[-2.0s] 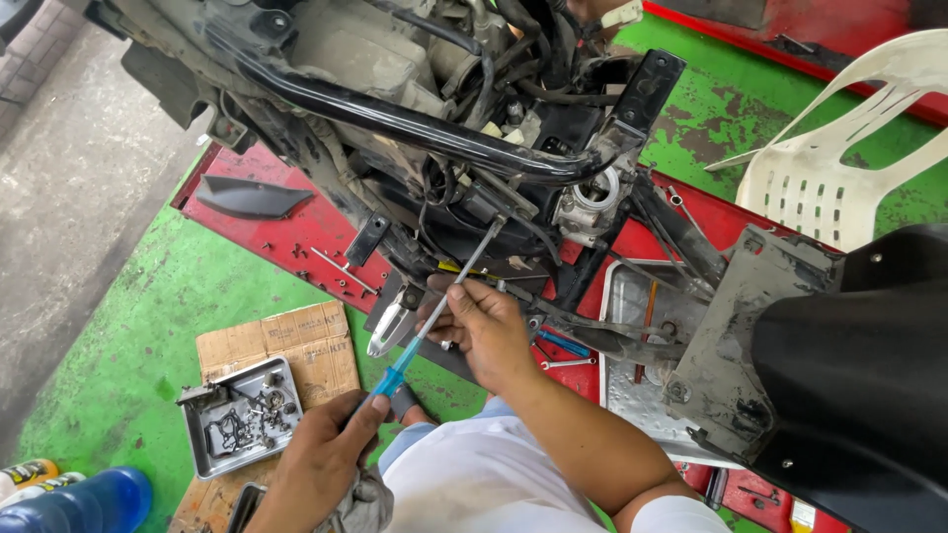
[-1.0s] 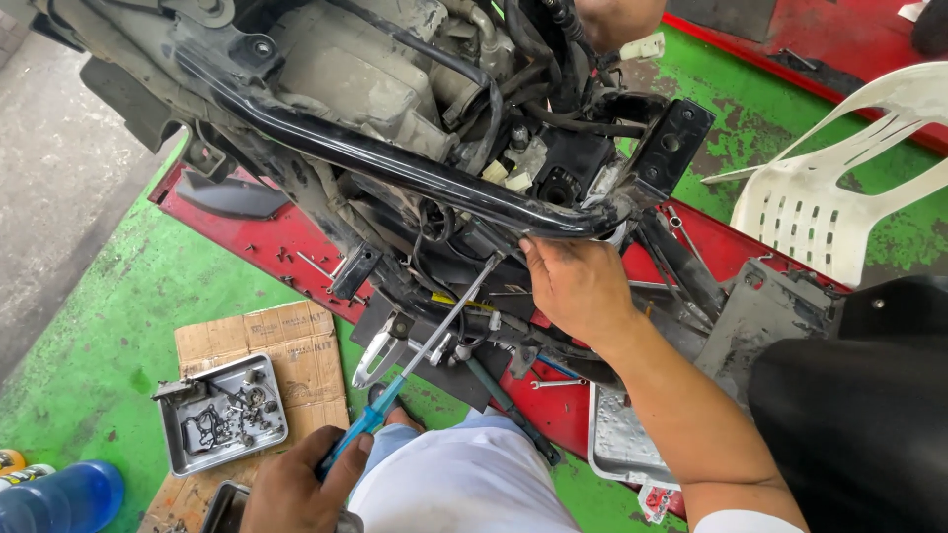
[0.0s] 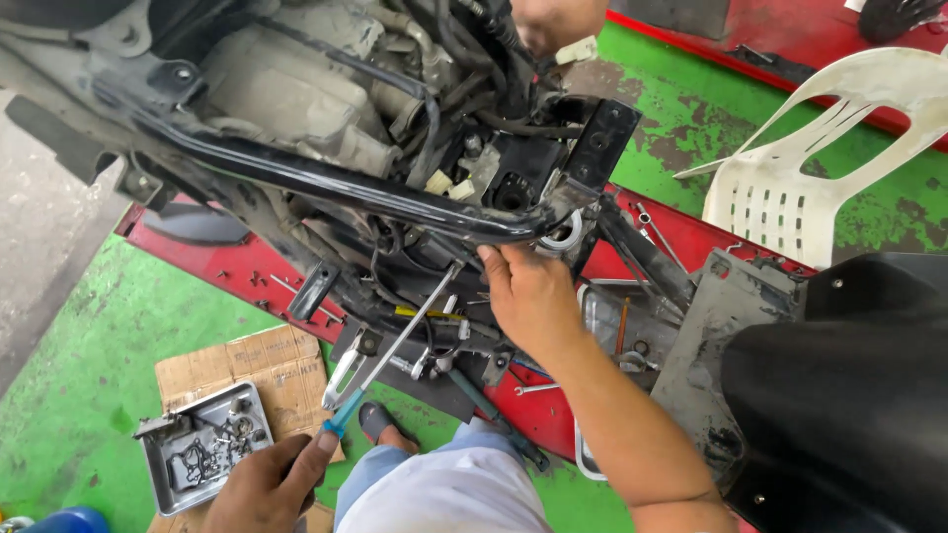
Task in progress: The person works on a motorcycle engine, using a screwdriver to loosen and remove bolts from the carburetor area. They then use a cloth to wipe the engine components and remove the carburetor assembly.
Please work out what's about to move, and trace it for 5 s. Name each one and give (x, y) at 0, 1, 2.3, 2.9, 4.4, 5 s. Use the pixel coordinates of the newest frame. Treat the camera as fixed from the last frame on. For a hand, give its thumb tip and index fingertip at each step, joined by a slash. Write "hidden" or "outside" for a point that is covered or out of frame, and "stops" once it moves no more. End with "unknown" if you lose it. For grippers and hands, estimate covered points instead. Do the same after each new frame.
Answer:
long screwdriver with blue handle: (376, 370) (381, 389) (511, 409) stops
crumpled white cloth: hidden outside (371, 441) (356, 461) (480, 316) (495, 298)
left hand: (329, 434)/(314, 487) (317, 469)/(297, 513) (350, 441)/(371, 416) (358, 454)/(349, 454) (458, 271)/(450, 201) (461, 227)/(461, 208)
right hand: (486, 252)/(492, 255) (534, 323)/(540, 300) (361, 449)/(374, 425) (350, 467)/(347, 473) (542, 266)/(546, 244) (508, 251)/(506, 245)

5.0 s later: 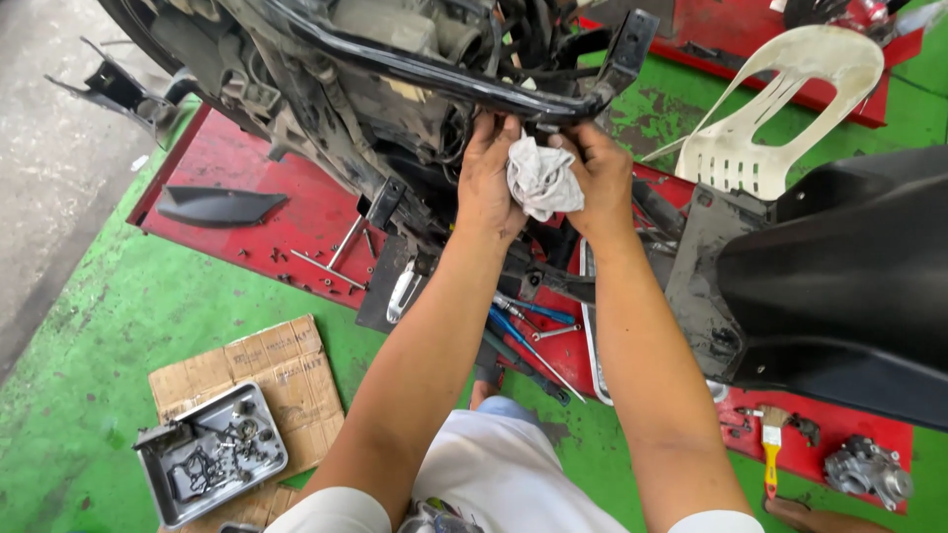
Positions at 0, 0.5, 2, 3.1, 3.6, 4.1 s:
crumpled white cloth: (544, 178) (491, 238) (479, 219) (494, 216) (346, 354) (298, 439)
left hand: (516, 116)/(514, 103) (486, 156)/(499, 150) (488, 144)/(486, 156) (491, 143)/(496, 161) (380, 291)/(390, 271) (320, 379)/(316, 378)
right hand: (552, 137)/(549, 135) (530, 181)/(531, 167) (523, 182)/(523, 166) (516, 177)/(515, 158) (594, 242)/(560, 253) (587, 195)/(549, 206)

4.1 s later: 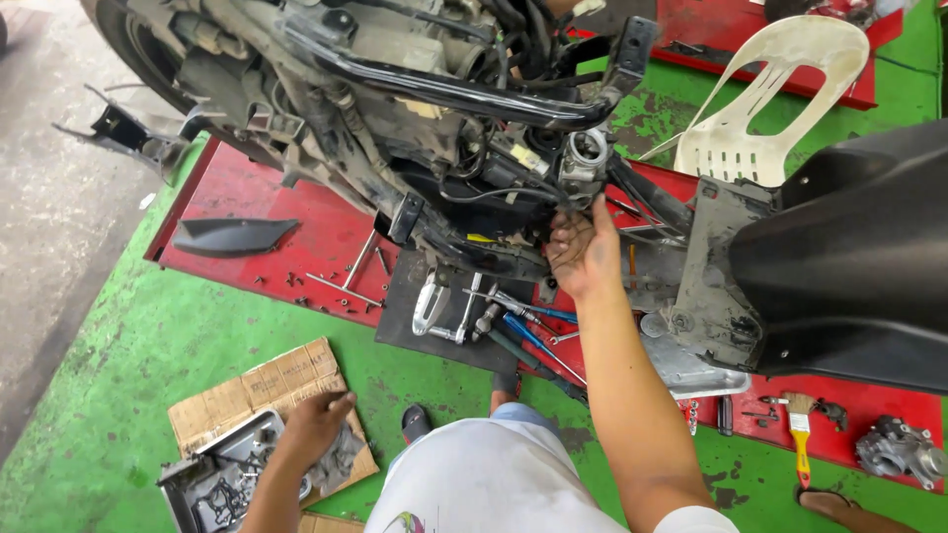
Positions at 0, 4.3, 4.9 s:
cream wire connector: (529, 158) (502, 81) (527, 128)
right hand: (599, 194)/(563, 208) (495, 47)/(504, 40) (553, 66)/(553, 68)

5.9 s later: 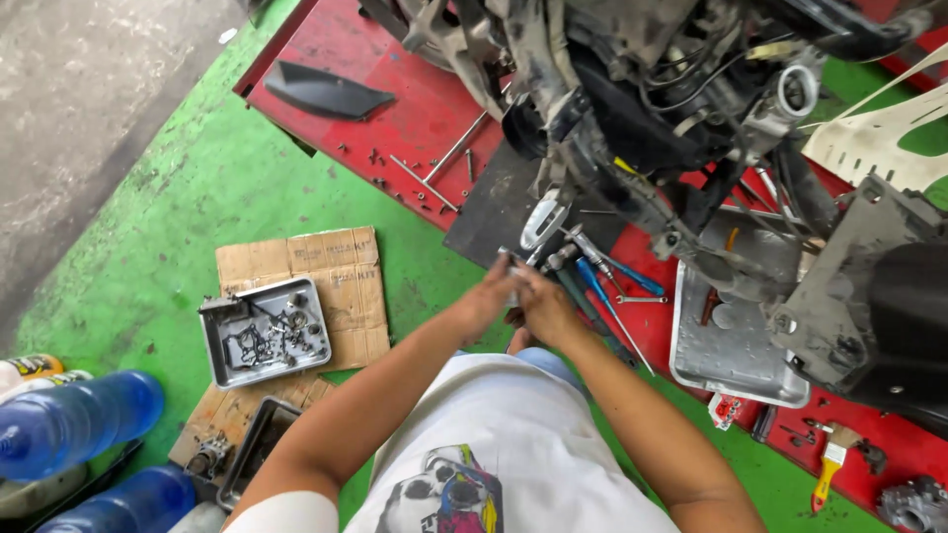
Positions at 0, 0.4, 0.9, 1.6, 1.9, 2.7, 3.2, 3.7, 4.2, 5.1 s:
crumpled white cloth: (514, 275) (509, 303) (453, 299) (486, 296) (499, 321) (471, 306) (466, 286) (458, 287) (512, 336) (494, 295)
left hand: (512, 287)/(530, 278) (516, 293)/(517, 281) (448, 272)/(448, 288) (484, 300)/(492, 285) (494, 325)/(497, 308) (476, 310)/(475, 302) (470, 280)/(467, 275) (466, 273)/(469, 259) (506, 340)/(520, 320) (500, 299)/(495, 286)
right hand: (518, 285)/(506, 265) (503, 295)/(508, 291) (464, 328)/(456, 296) (437, 318)/(452, 278) (444, 334)/(452, 310) (441, 343)/(467, 335) (456, 326)/(471, 311) (446, 353)/(442, 324) (447, 357)/(441, 340) (459, 326)/(469, 306)

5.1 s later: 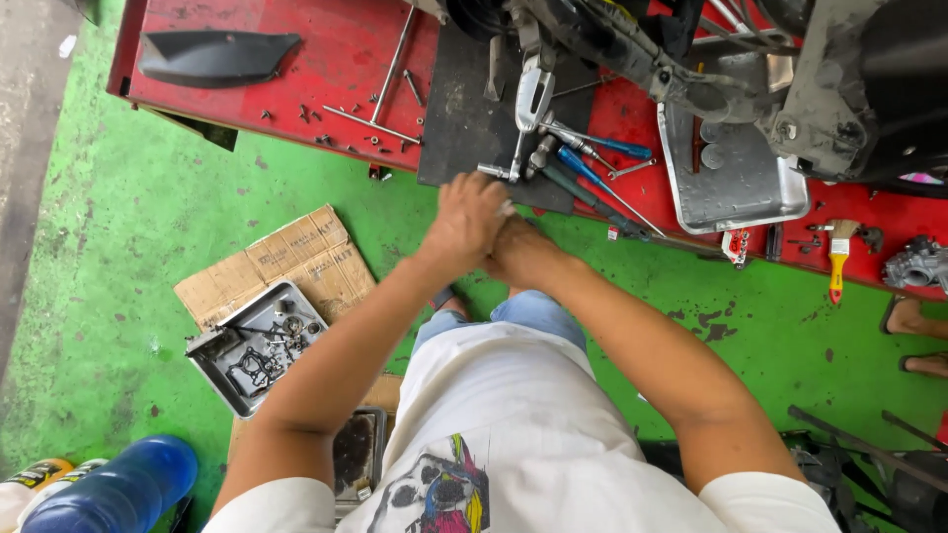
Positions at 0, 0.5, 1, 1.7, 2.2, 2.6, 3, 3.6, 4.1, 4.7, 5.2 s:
crumpled white cloth: (505, 209) (483, 186) (483, 194) (552, 244) (487, 191) (489, 184) (517, 201) (595, 260) (477, 109) (398, 231) (398, 188)
left hand: (513, 210)/(502, 199) (480, 184)/(474, 175) (492, 189)/(484, 184) (566, 254)/(567, 243) (496, 173)/(491, 163) (502, 184)/(494, 173) (528, 221)/(528, 217) (616, 283)/(623, 285) (390, 44)/outside (302, 88)/(376, 48) (270, 102)/(347, 58)
right hand: (476, 259)/(478, 236) (489, 191)/(479, 178) (478, 215)/(468, 201) (528, 145)/(480, 172) (612, 144)/(494, 121) (604, 142)/(515, 121) (666, 115)/(520, 76) (770, 60)/outside (490, 102)/(494, 21) (385, 277)/(366, 250) (404, 179)/(405, 176)

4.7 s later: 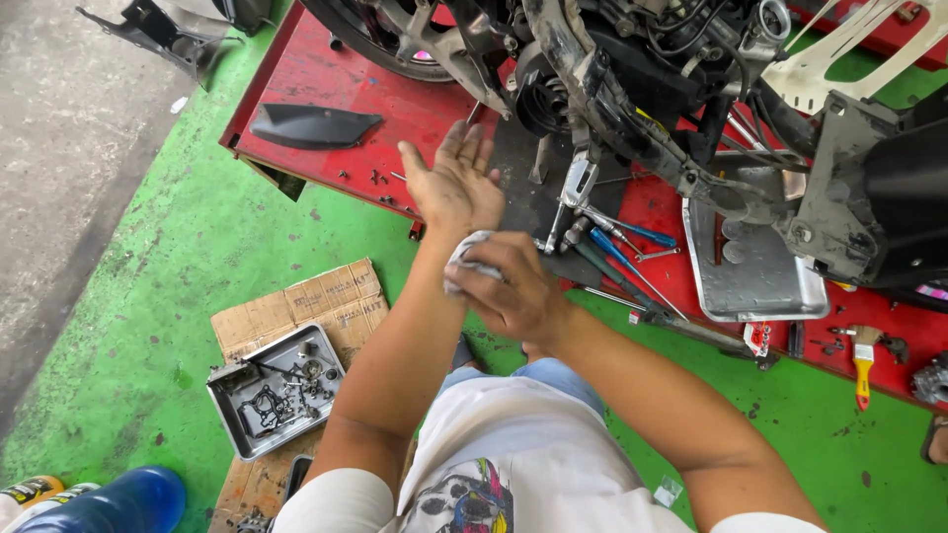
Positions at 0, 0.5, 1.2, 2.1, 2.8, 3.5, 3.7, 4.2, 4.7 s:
crumpled white cloth: (471, 259) (472, 227) (463, 230) hidden hidden hidden (527, 296) (490, 294) (487, 251)
left hand: (399, 145)/(457, 122) (372, 153)/(432, 127) (389, 178)/(435, 158) (486, 203)/(466, 183) (498, 261)/(501, 222) (477, 268)/(484, 280) (511, 328)/(541, 310) (500, 372)/(549, 321) (468, 236)/(461, 207)
right hand: (454, 296)/(444, 271) (480, 219)/(479, 218) (448, 221)/(460, 219) (457, 232)/(471, 239) (475, 226)/(485, 226) (455, 277)/(471, 267) (477, 270)/(487, 265) (477, 282)/(477, 285) (481, 262)/(474, 236)

